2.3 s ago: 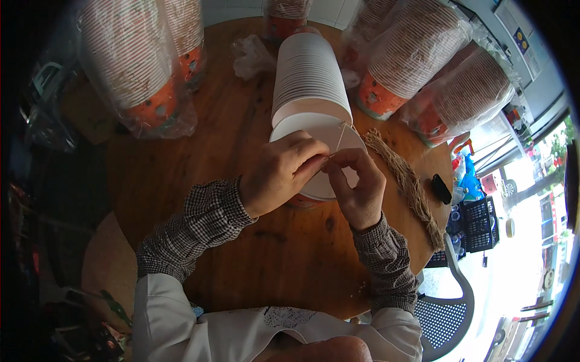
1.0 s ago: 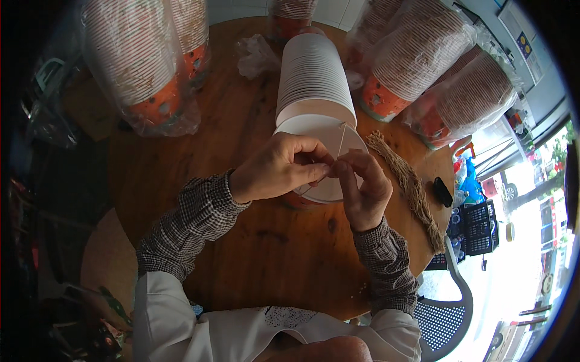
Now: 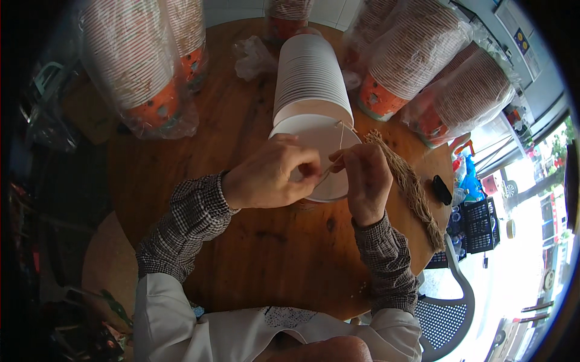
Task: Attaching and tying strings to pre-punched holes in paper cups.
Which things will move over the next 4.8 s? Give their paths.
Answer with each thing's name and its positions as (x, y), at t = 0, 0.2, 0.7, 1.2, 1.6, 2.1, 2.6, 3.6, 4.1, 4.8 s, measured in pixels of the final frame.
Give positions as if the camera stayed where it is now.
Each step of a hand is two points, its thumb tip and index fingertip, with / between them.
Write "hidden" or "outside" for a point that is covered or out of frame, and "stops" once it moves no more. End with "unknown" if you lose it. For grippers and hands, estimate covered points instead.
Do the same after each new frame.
orange Halloween paper cup: (317, 152) (318, 152) (321, 166) (339, 161) (334, 159) (334, 154) (274, 60) (212, 77) stops
stack of nested paper cups: (311, 80) (311, 80) (311, 80) (311, 80) (311, 80) (311, 80) (311, 80) (311, 80) (313, 89) (302, 87)
piece of twine string: (340, 148) (338, 145) (344, 162) (352, 176) (362, 178) (344, 189) (248, 24) (235, 102) (231, 109) (231, 109)
left hand: (315, 184)/(311, 178) (331, 175)/(326, 165) (322, 185)/(318, 183) (322, 199)/(317, 195) (320, 191)/(321, 186) (310, 180)/(317, 174) (213, 69)/(216, 67) (220, 109)/(221, 107) (277, 130)/(267, 126) (266, 122)/(258, 129)
right hand: (346, 156)/(347, 155) (346, 159)/(347, 153) (369, 152)/(369, 144) (395, 138)/(395, 132) (382, 169)/(379, 160) (372, 230)/(358, 210) (396, 195)/(389, 180) (425, 140)/(418, 136) (395, 162)/(397, 162) (410, 158)/(407, 159)

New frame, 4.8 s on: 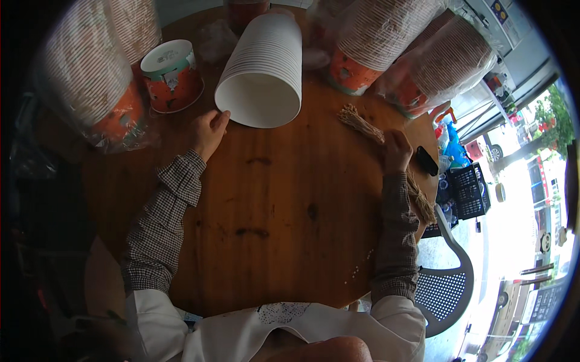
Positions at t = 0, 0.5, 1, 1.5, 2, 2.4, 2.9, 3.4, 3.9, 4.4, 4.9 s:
piece of twine string: hidden hidden (346, 149) (329, 151) (348, 164) (352, 163) (351, 166) (351, 166) (350, 166) (355, 165) (355, 164)
left hand: (230, 112)/(224, 121) (291, 157)/(295, 158) (311, 157)/(317, 166) (266, 137)/(271, 150) (301, 183)/(296, 184) (290, 163)/(290, 181) (298, 180)/(294, 182) (296, 182)/(295, 180) (293, 179)/(292, 175) (286, 149)/(287, 134) (301, 111)/(289, 106)
right hand: (389, 131)/(386, 132) (355, 146)/(354, 150) (337, 162)/(336, 165) (403, 155)/(408, 154) (304, 187)/(300, 181) (312, 182)/(313, 183) (307, 186)/(309, 183) (309, 184)/(312, 182) (308, 185)/(310, 182) (313, 176)/(313, 175) (314, 175)/(314, 175)

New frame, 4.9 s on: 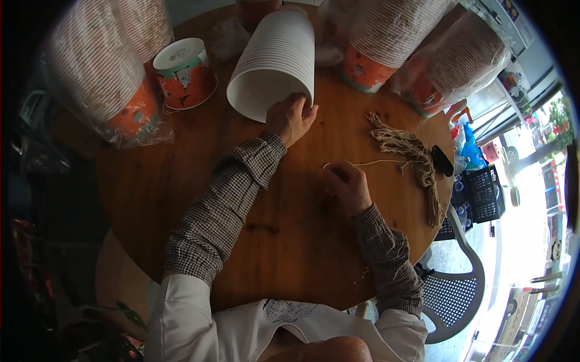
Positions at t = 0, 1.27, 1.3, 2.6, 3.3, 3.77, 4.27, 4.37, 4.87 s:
orange Halloween paper cup: (269, 94) (269, 94) (269, 94) (249, 136) (281, 142) (294, 140) (287, 137) (285, 139) (265, 160)
stack of nested paper cups: (274, 65) (279, 61) (279, 61) (294, 70) stops
piece of twine string: (370, 163) (372, 163) (372, 164) (378, 161) (388, 161) (390, 162) (386, 168) (383, 174) (359, 182)
left hand: (316, 108)/(303, 103) (234, 84)/(223, 85) (233, 85)/(222, 85) (196, 127)/(209, 117) (235, 134)/(240, 115) (270, 157)/(269, 142) (254, 146)/(250, 125) (253, 148)/(249, 128) (201, 141)/(203, 123)
right hand: (328, 172)/(328, 172) (329, 171)/(330, 170) (329, 171)/(329, 170) (341, 161)/(340, 162) (359, 155)/(357, 158) (367, 150)/(361, 152) (353, 171)/(349, 170) (345, 177)/(343, 175) (318, 202)/(319, 196)

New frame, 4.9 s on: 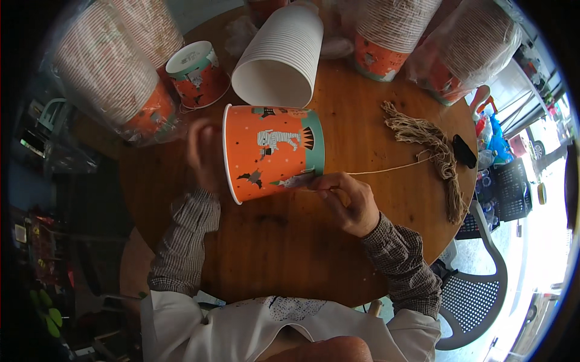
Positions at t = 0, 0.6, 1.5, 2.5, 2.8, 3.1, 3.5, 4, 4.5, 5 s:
orange Halloween paper cup: (272, 152) (324, 130) (332, 132) (334, 134) (345, 135) (344, 136) (362, 149) (348, 141) (341, 140) (341, 129)
piece of twine string: (367, 173) (360, 180) (354, 184) (354, 186) (353, 184) (350, 187) (345, 182) (363, 166) (362, 167) (348, 192)
left hand: (212, 136)/(215, 120) (307, 180)/(311, 169) (303, 182)/(312, 170) (308, 183)/(314, 174) (308, 180)/(315, 166) (306, 176)/(315, 166) (306, 175)/(312, 169) (315, 186)/(319, 180) (325, 187)/(330, 181) (306, 155)/(313, 162)
right hand: (325, 193)/(324, 187) (307, 213)/(303, 208) (304, 217)/(300, 211) (307, 223)/(297, 214) (310, 224)/(303, 214) (310, 225)/(303, 215) (319, 218)/(317, 209) (351, 176)/(354, 173) (347, 177)/(349, 173) (309, 216)/(306, 206)

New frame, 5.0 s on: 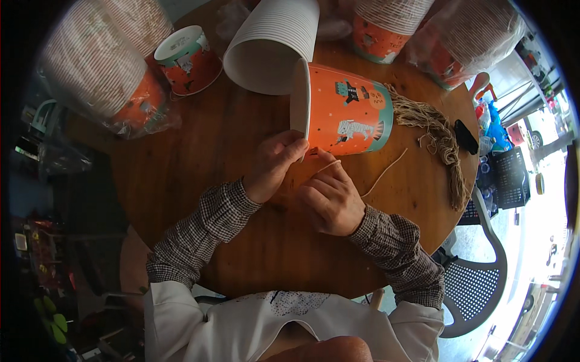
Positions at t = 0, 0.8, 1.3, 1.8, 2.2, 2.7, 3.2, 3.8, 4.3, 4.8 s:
orange Halloween paper cup: (340, 110) (343, 111) (342, 111) (341, 111) (323, 113) (313, 110) (324, 101) (334, 105) stops
piece of twine string: (349, 176) (361, 192) (351, 176) (350, 177) (351, 177) (353, 177) (346, 193) (363, 184) (349, 198) (365, 185)
left hand: (303, 138)/(311, 145) (302, 138)/(311, 146) (308, 145)/(315, 144) (314, 151)/(323, 146) (317, 158)/(322, 157) (306, 169)/(306, 167) (317, 150)/(328, 136) (312, 153)/(335, 135) (334, 165)/(342, 141) (331, 153)/(343, 146)
right hand: (308, 203)/(304, 192) (307, 207)/(304, 195) (334, 167)/(339, 163) (333, 165)/(338, 163) (332, 163)/(337, 159) (329, 162)/(332, 152) (339, 160)/(340, 151) (336, 178)/(332, 158) (348, 155)/(350, 153) (360, 155)/(363, 149)

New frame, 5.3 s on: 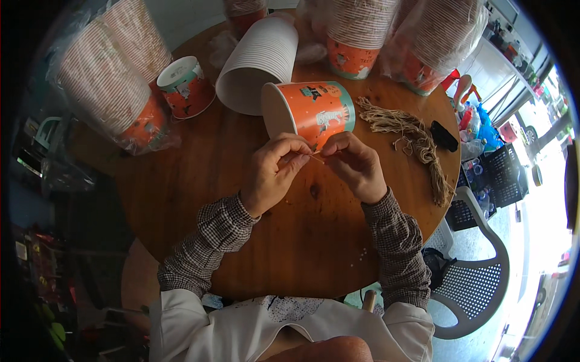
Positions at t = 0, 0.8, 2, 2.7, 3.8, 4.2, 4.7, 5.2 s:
orange Halloween paper cup: (308, 116) (297, 126) stops
piece of twine string: (319, 158) (322, 161) (320, 187) (316, 188) stops
left hand: (308, 157)/(307, 151) (306, 159)/(313, 152) (305, 154)/(305, 151) (315, 170)/(318, 157) (306, 161)/(309, 156) (306, 161)/(308, 154) (307, 168)/(310, 160) (295, 154)/(309, 160)
right hand: (332, 158)/(330, 151) (328, 165)/(332, 160) (333, 161)/(339, 153) (321, 170)/(322, 162) (317, 169)/(324, 162) (316, 170)/(321, 162) (320, 167)/(321, 160) (315, 171)/(319, 157)

